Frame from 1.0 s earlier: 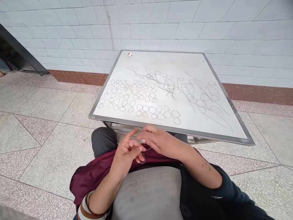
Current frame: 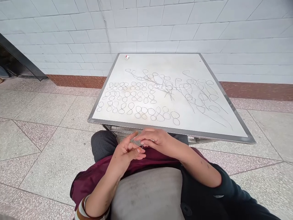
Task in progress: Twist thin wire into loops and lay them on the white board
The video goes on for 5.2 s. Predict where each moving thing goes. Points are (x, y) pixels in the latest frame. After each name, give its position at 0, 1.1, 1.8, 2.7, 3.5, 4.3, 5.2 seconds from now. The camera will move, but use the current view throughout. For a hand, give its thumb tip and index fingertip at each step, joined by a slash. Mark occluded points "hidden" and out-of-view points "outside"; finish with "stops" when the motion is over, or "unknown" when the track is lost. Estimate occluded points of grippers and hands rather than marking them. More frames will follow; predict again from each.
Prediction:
thin looped wire: (141, 147) (130, 143) (131, 142) (135, 141) (132, 139) (132, 139) (132, 142)
left hand: (143, 147)/(138, 133) (125, 138)/(121, 130) (123, 135)/(115, 128) (133, 139)/(122, 125) (128, 136)/(120, 126) (127, 137)/(122, 128) (128, 138)/(122, 129)
right hand: (142, 142)/(133, 141) (138, 137)/(137, 141) (141, 134)/(141, 138) (134, 137)/(136, 137) (135, 140)/(135, 136) (137, 138)/(132, 140) (133, 143)/(133, 141)

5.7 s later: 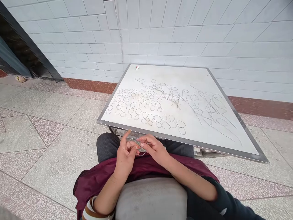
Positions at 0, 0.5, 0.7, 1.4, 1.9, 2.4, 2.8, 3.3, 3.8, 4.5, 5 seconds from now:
left hand: (139, 145)/(131, 132) (142, 147)/(137, 132) (142, 146)/(137, 132) (143, 146)/(137, 134) (142, 146)/(138, 136) (143, 147)/(138, 136) (143, 149)/(138, 137) (143, 149)/(138, 137) (140, 147)/(136, 137) (142, 149)/(136, 137) (144, 150)/(139, 138)
right hand: (141, 144)/(138, 142) (141, 142)/(136, 141) (142, 140)/(139, 139) (144, 136)/(139, 132) (141, 138)/(139, 140) (141, 138)/(138, 143) (141, 143)/(139, 148) (142, 144)/(139, 150) (141, 145)/(134, 144) (141, 144)/(138, 145) (142, 146)/(142, 152)

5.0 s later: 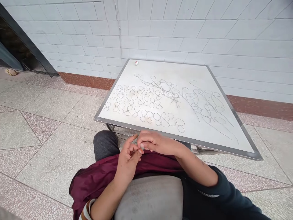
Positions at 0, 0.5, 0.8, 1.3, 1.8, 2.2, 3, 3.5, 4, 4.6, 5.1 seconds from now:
left hand: (143, 149)/(138, 136) (141, 148)/(137, 136) (139, 147)/(137, 135) (140, 146)/(137, 134) (141, 145)/(134, 133) (142, 146)/(137, 135) (140, 146)/(139, 138) (137, 144)/(136, 136) (137, 144)/(137, 138) (139, 145)/(137, 137) (143, 146)/(136, 134)
right hand: (141, 145)/(141, 151) (141, 146)/(141, 153) (140, 145)/(140, 151) (140, 144)/(139, 150) (141, 138)/(137, 141) (142, 141)/(138, 144) (142, 142)/(135, 136) (144, 142)/(137, 139) (144, 144)/(137, 135) (145, 149)/(137, 137) (146, 148)/(139, 140)

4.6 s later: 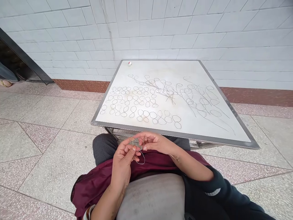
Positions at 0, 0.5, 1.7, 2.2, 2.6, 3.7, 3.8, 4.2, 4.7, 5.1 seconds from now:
thin looped wire: (139, 151) (141, 150) (140, 150) (140, 150) (139, 148) (133, 148) (133, 142) (133, 140) (130, 141) (129, 142)
left hand: (136, 146)/(134, 139) (140, 147)/(133, 135) (139, 147)/(132, 135) (139, 146)/(132, 136) (139, 149)/(131, 135) (132, 146)/(130, 135) (124, 142)/(126, 134) (126, 142)/(121, 135) (122, 141)/(119, 136) (122, 141)/(119, 136)
right hand: (142, 149)/(134, 138) (143, 149)/(136, 141) (139, 143)/(138, 142) (139, 142)/(138, 142) (139, 139)/(138, 140) (137, 137)/(135, 136) (138, 134)/(138, 135) (139, 134)/(140, 134) (137, 139)/(136, 136) (133, 140)/(134, 140)

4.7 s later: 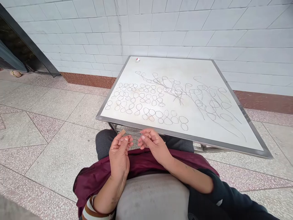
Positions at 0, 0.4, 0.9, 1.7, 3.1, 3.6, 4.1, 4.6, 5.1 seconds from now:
left hand: (127, 138)/(124, 132) (127, 137)/(123, 132) (129, 138)/(125, 132) (130, 139)/(127, 133) (132, 140)/(130, 133) (132, 139)/(128, 133) (131, 138)/(127, 133) (132, 139)/(128, 133) (130, 140)/(131, 133)
right hand: (142, 136)/(141, 134) (138, 137)/(139, 137) (135, 138)/(136, 138) (138, 138)/(133, 141) (139, 142)/(136, 146) (138, 139)/(136, 142) (138, 136)/(138, 137) (139, 137)/(138, 138) (139, 138)/(137, 140)

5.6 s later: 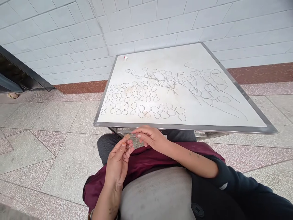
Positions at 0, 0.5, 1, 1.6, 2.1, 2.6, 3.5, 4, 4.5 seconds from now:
thin looped wire: (132, 140) (136, 143) (139, 149) (140, 151) (138, 152) (135, 150) (132, 150) (135, 149) (136, 150)
left hand: (127, 143)/(127, 137) (133, 144)/(133, 139) (136, 146)/(137, 138) (138, 147)/(136, 137) (137, 147)/(134, 138) (133, 146)/(128, 136) (129, 146)/(124, 135) (131, 146)/(124, 135) (135, 147)/(125, 134)
right hand: (137, 136)/(131, 135) (137, 136)/(133, 135) (138, 135)/(133, 135) (138, 136)/(133, 136) (137, 138)/(132, 133) (135, 147)/(133, 148) (137, 146)/(128, 146) (135, 145)/(132, 140) (139, 145)/(134, 143)

